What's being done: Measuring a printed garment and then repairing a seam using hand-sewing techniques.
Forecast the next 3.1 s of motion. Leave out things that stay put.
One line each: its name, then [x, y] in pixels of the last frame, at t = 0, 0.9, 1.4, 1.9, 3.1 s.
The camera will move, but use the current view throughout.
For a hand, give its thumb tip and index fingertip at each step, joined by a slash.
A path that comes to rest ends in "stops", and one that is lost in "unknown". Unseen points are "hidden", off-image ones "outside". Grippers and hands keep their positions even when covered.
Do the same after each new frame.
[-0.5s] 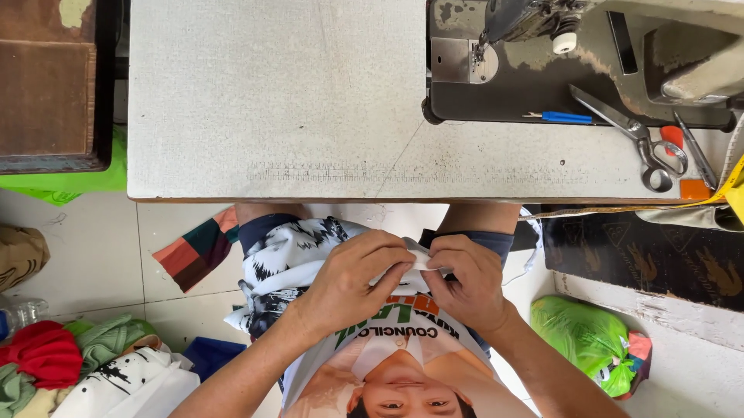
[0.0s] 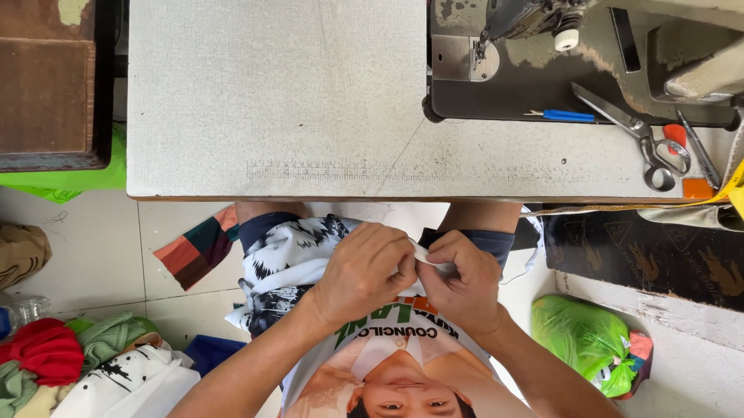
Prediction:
white garment with black print: [293, 267] [292, 260] [292, 263] [297, 263] [319, 260]
left hand: [405, 245]/[414, 249] [419, 259]/[425, 260] [416, 262]/[422, 266] [413, 252]/[422, 252] [225, 137]/[233, 141]
right hand: [421, 254]/[432, 266] [439, 265]/[447, 278] [435, 265]/[443, 278] [445, 260]/[449, 266] [419, 271]/[417, 271]

